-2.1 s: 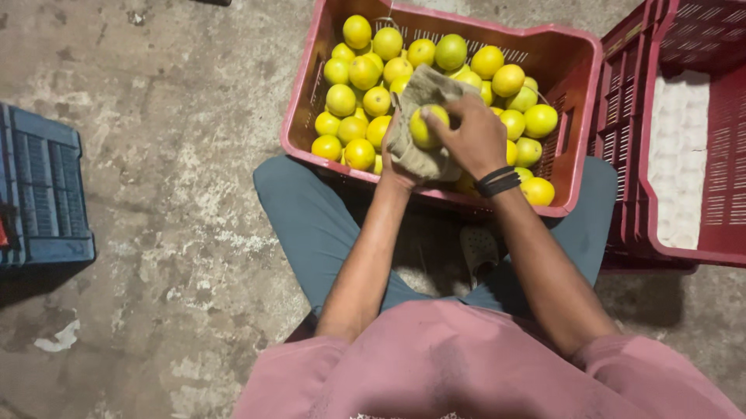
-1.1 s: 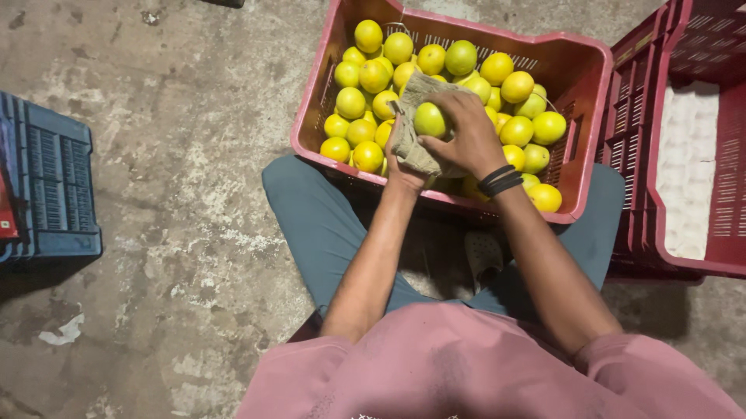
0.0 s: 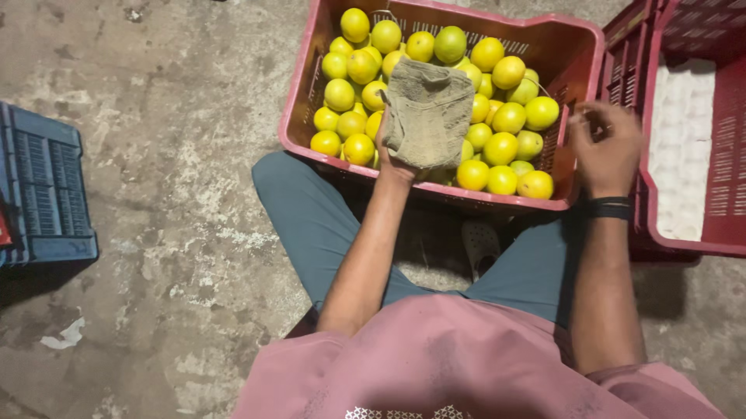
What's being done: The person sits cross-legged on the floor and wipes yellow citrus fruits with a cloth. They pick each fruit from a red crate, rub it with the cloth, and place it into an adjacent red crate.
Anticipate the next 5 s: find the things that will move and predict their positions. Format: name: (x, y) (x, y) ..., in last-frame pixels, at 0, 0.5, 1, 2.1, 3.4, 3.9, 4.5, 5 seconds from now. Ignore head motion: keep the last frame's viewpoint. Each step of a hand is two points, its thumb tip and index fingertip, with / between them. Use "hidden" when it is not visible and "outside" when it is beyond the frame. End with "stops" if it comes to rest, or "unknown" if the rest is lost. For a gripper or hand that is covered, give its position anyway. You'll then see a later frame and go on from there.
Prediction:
grey-beige cloth: (428, 115) (432, 116) (431, 113) (424, 109) (413, 117) (421, 107) (420, 108) (417, 122)
yellow citrus fruit: (535, 186) (531, 184) (527, 125) (424, 129) (423, 103) (425, 122) (424, 122) (421, 98)
right hand: (578, 125)/(587, 113) (523, 193)/(529, 176) (526, 122)/(530, 101) (430, 120)/(424, 112) (418, 124)/(423, 79) (420, 119)/(435, 99) (421, 134)/(430, 101) (421, 119)/(428, 75)

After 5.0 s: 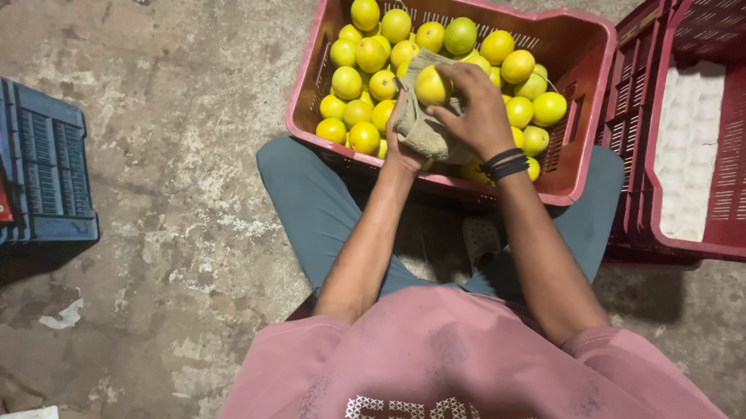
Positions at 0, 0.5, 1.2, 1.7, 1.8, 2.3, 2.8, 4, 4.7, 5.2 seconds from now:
grey-beige cloth: (424, 114) (433, 102) (428, 117) (434, 116) (436, 119) (436, 106) (427, 119) (438, 109) (431, 116) (430, 122)
yellow citrus fruit: (434, 86) (431, 134) (438, 100) (440, 94) (446, 88) (431, 130) (446, 94) (432, 140) (434, 116) (441, 97)
left hand: (402, 88)/(432, 77) (388, 91)/(431, 79) (407, 90)/(435, 79) (404, 97)/(433, 85) (405, 97)/(433, 84) (398, 98)/(426, 87) stops
right hand: (429, 111)/(438, 66) (433, 153)/(427, 111) (437, 122)/(441, 76) (453, 92)/(467, 57) (441, 106)/(451, 71) (437, 149)/(428, 111) (435, 112)/(457, 75) (433, 158)/(434, 117) (431, 132)/(435, 95) (448, 97)/(450, 77)

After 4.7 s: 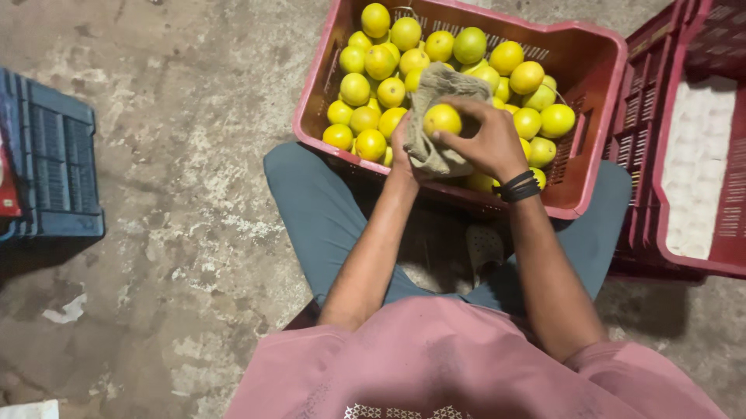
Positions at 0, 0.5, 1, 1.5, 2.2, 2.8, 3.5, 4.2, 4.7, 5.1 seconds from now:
grey-beige cloth: (438, 121) (437, 127) (442, 111) (444, 119) (449, 119) (448, 114) (451, 121) (448, 109) (442, 128) (444, 125)
yellow citrus fruit: (442, 122) (450, 103) (442, 136) (627, 139) hidden hidden hidden hidden hidden hidden
yellow citrus fruit: (480, 180) (480, 180) (480, 180) (480, 180) (486, 176) (540, 113) (451, 147) (447, 126) (449, 111) (446, 121)
left hand: (412, 107)/(432, 99) (410, 106)/(433, 94) (406, 110)/(428, 100) (407, 109)/(431, 99) (406, 103)/(438, 91) (391, 102)/(437, 90) (415, 99)/(447, 92) (406, 102)/(434, 91) stops
right hand: (439, 138)/(444, 101) (456, 104)/(459, 84) (435, 151)/(454, 114) (611, 159)/(655, 145) (484, 183)/(493, 165) (555, 121)/(543, 103) (452, 154)/(456, 126) (440, 151)/(463, 112) (447, 118)/(459, 92) (447, 129)/(454, 103)

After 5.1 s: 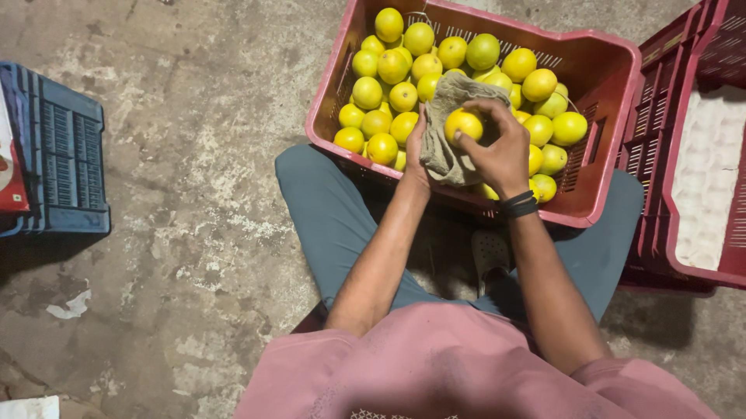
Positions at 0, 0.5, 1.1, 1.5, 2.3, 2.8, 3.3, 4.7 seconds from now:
grey-beige cloth: (455, 130) (444, 116) (446, 126) (444, 119) (446, 128) (443, 128) (438, 130) (435, 119)
yellow citrus fruit: (463, 128) (451, 130) (453, 129) (451, 130) (452, 126) (448, 131) (441, 120) (450, 133)
left hand: (421, 107)/(448, 98) (413, 109)/(441, 98) (419, 112)/(444, 106) (410, 109)/(438, 96) (411, 110)/(439, 98) (410, 110)/(436, 99) (413, 108)/(439, 98) (408, 106)/(433, 94)
right hand: (459, 135)/(468, 109) (446, 152)/(452, 110) (444, 141)/(452, 110) (450, 147)/(458, 104) (469, 118)/(475, 96) (445, 141)/(456, 113) (444, 137)/(450, 98) (448, 154)/(451, 106)

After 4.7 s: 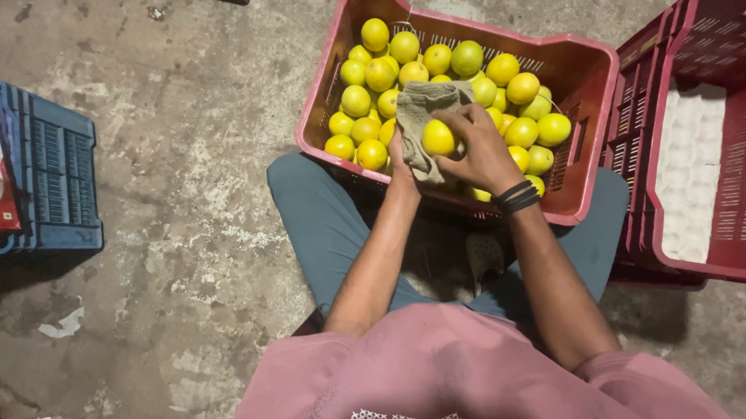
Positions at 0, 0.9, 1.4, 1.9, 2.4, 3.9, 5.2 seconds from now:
grey-beige cloth: (427, 126) (438, 132) (439, 131) (432, 128) (432, 142) stops
yellow citrus fruit: (439, 137) (718, 159) (678, 103) stops
yellow citrus fruit: (514, 159) (514, 159) (515, 163) (463, 140) (438, 132) stops
left hand: (400, 114)/(424, 101) (398, 117)/(426, 104) (389, 119)/(427, 105) (386, 118)/(427, 102) (402, 116)/(430, 102) (407, 119)/(434, 107) (409, 113)/(439, 106)
right hand: (440, 159)/(441, 113) (724, 159)/(739, 153) (497, 176)/(508, 144) (454, 171)/(453, 129) (432, 148)/(440, 108) (433, 151)/(440, 108) (439, 144)/(444, 109)

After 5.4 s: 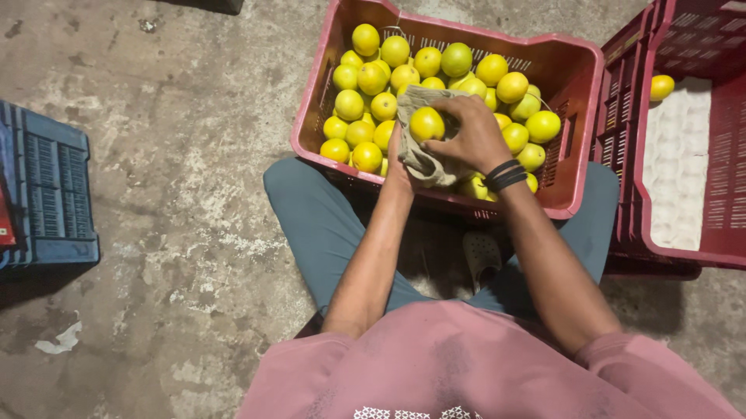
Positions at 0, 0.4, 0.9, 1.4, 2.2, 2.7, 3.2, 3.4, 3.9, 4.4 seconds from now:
grey-beige cloth: (427, 140) (433, 138) (431, 134) (427, 136) (431, 131) (426, 136) (427, 135) (427, 138) (428, 132) (435, 127)
yellow citrus fruit: (427, 125) (432, 116) (428, 136) (432, 122) (427, 136) (428, 120) (423, 119) (426, 121) (432, 126) (686, 121)
right hand: (428, 145)/(434, 107) (443, 111)/(448, 91) (424, 146)/(435, 114) (429, 143)/(435, 99) (423, 152)/(436, 119) (427, 139)/(434, 102) (436, 134)/(434, 106) (426, 140)/(430, 103) (427, 147)/(432, 106) (694, 115)/(697, 113)

